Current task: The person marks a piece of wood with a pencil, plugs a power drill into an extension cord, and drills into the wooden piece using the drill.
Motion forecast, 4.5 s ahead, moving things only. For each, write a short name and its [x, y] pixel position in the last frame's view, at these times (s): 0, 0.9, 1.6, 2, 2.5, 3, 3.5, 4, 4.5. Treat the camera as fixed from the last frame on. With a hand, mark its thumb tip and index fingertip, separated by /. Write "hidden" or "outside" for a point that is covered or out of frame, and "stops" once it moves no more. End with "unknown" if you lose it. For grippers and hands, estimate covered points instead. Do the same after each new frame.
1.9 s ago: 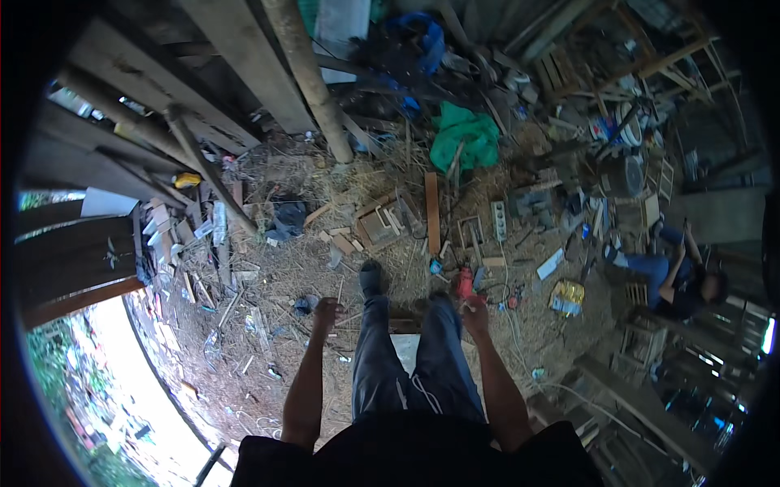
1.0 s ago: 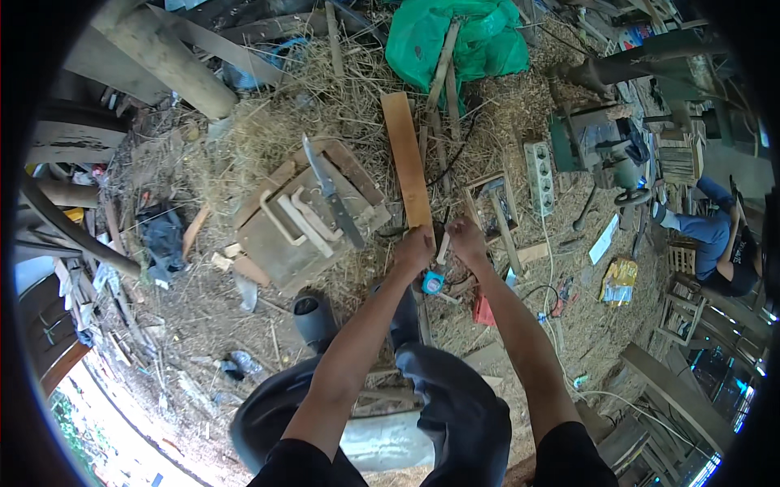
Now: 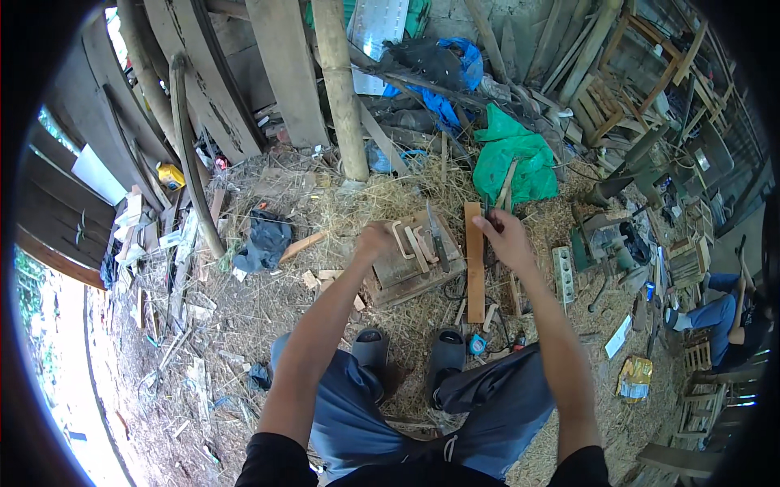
pale carved wooden handle: [417, 248] [417, 248] [417, 248] [417, 257] [416, 257] [420, 253] [417, 254] [423, 246] [483, 232]
left hand: [394, 233]/[390, 234] [397, 221]/[402, 212] [411, 240]/[421, 235] [413, 243]/[421, 239] [406, 244]/[412, 239] [414, 234]/[415, 228] [407, 245]/[413, 241] [413, 241]/[414, 237] [468, 205]/[471, 213]
right hand: [477, 222]/[493, 234] [493, 218]/[490, 227] [493, 233]/[491, 235] [497, 234]/[496, 237] [491, 234]/[492, 233] [494, 233]/[493, 236] [492, 233]/[492, 235] [490, 230]/[499, 232] [497, 239]/[504, 248]

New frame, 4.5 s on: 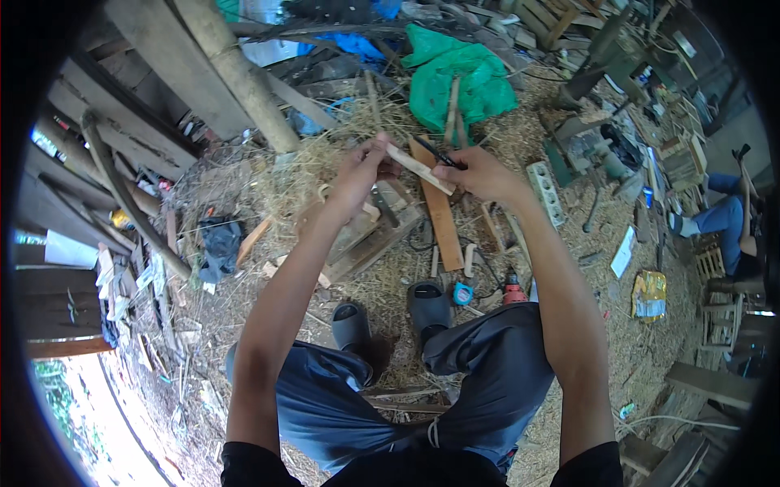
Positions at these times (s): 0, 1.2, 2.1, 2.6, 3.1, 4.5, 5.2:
black pencil: [438, 153] [376, 189] [389, 248] [399, 248] [396, 257] [403, 262] [396, 263]
pale carved wooden handle: [418, 168] [361, 224] [192, 279] [233, 247] [236, 258] stops
left hand: [387, 142]/[399, 149] [351, 221]/[361, 213] [216, 309]/[189, 231] [225, 276]/[212, 217] [230, 285]/[216, 230] [239, 284]/[211, 248] [241, 284]/[213, 240]
right hand: [436, 173]/[452, 181] [379, 202]/[384, 205] [260, 261]/[259, 180] [316, 253]/[316, 206] [328, 258]/[320, 216] [320, 275]/[312, 213] [315, 272]/[304, 213]

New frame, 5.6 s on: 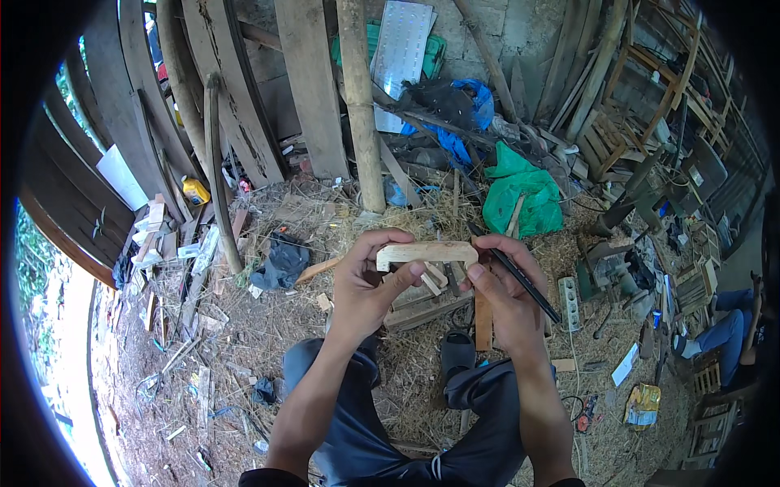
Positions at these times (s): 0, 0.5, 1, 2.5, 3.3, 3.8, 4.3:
black pencil: [516, 274] [524, 272] [530, 278] [502, 298] [526, 311] stops
pale carved wooden handle: [427, 252] [449, 284] [443, 275] [418, 250] [455, 286] stops
left hand: [419, 265]/[407, 235] [438, 276]/[442, 270] [435, 267]/[448, 251] [403, 250]/[407, 216] [441, 275]/[451, 254] [443, 280]/[452, 259] [446, 283]/[455, 259]
right hand: [474, 270]/[478, 241] [484, 267]/[485, 241] [505, 257]/[501, 238] [458, 278]/[463, 256] [477, 284]/[491, 274] [470, 287]/[483, 280] [470, 284]/[485, 278]

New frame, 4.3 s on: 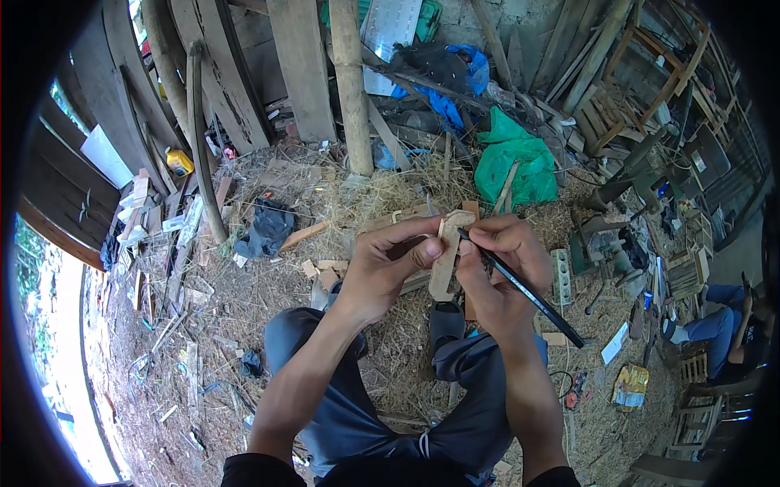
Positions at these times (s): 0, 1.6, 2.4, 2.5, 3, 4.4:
black pencil: [522, 287] [520, 291] [521, 290] [520, 290] [522, 288] [508, 275]
pale carved wooden handle: [446, 256] [444, 254] [443, 253] [442, 253] [443, 253] [420, 246]
left hand: [436, 247]/[446, 222] [433, 251]/[442, 222] [435, 250]/[440, 220] [434, 250]/[441, 220] [433, 247]/[441, 219] [407, 222]/[424, 199]
right hand: [462, 249]/[480, 243] [460, 252]/[477, 244] [457, 254]/[476, 243] [459, 254]/[477, 244] [462, 251]/[478, 243] [444, 260]/[448, 250]

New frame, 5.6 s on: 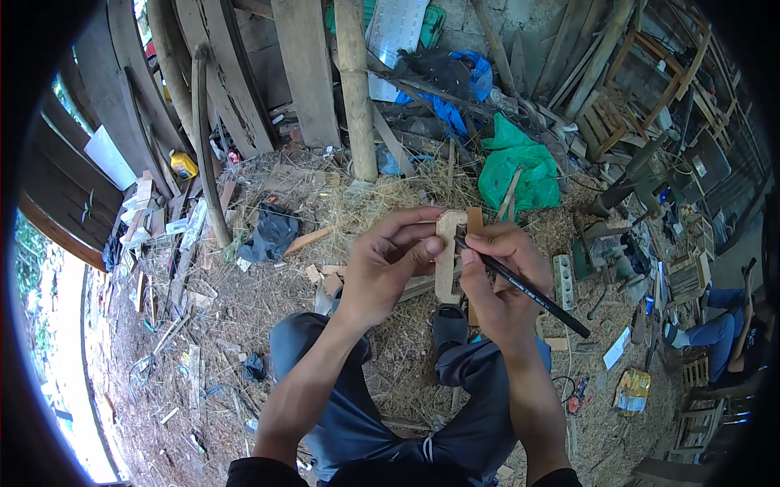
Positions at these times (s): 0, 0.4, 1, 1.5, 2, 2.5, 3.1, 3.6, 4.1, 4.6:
left hand: [436, 242]/[437, 212] [441, 251]/[441, 213] [442, 253]/[442, 219] [441, 253]/[441, 220] [434, 246]/[437, 210] [436, 254]/[444, 212] [439, 255]/[445, 223] [441, 258]/[445, 227] stops

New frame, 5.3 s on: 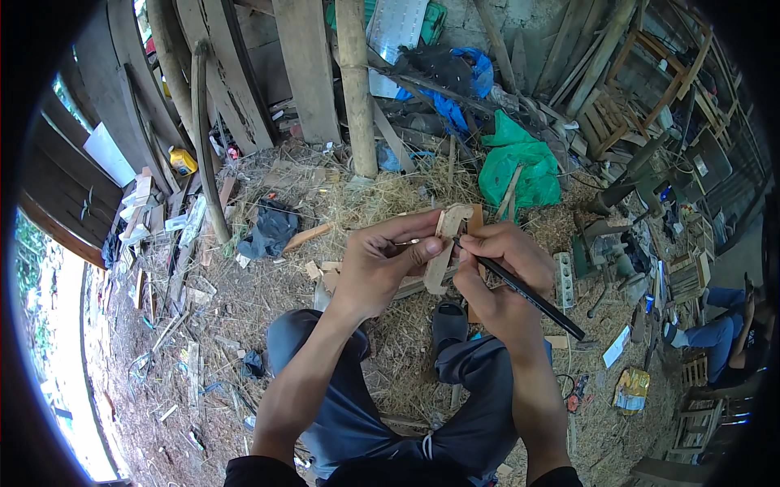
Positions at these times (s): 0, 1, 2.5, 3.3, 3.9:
left hand: [433, 244]/[437, 214] [438, 247]/[443, 215] [429, 249]/[437, 208] [433, 250]/[440, 209] [425, 243]/[433, 197]

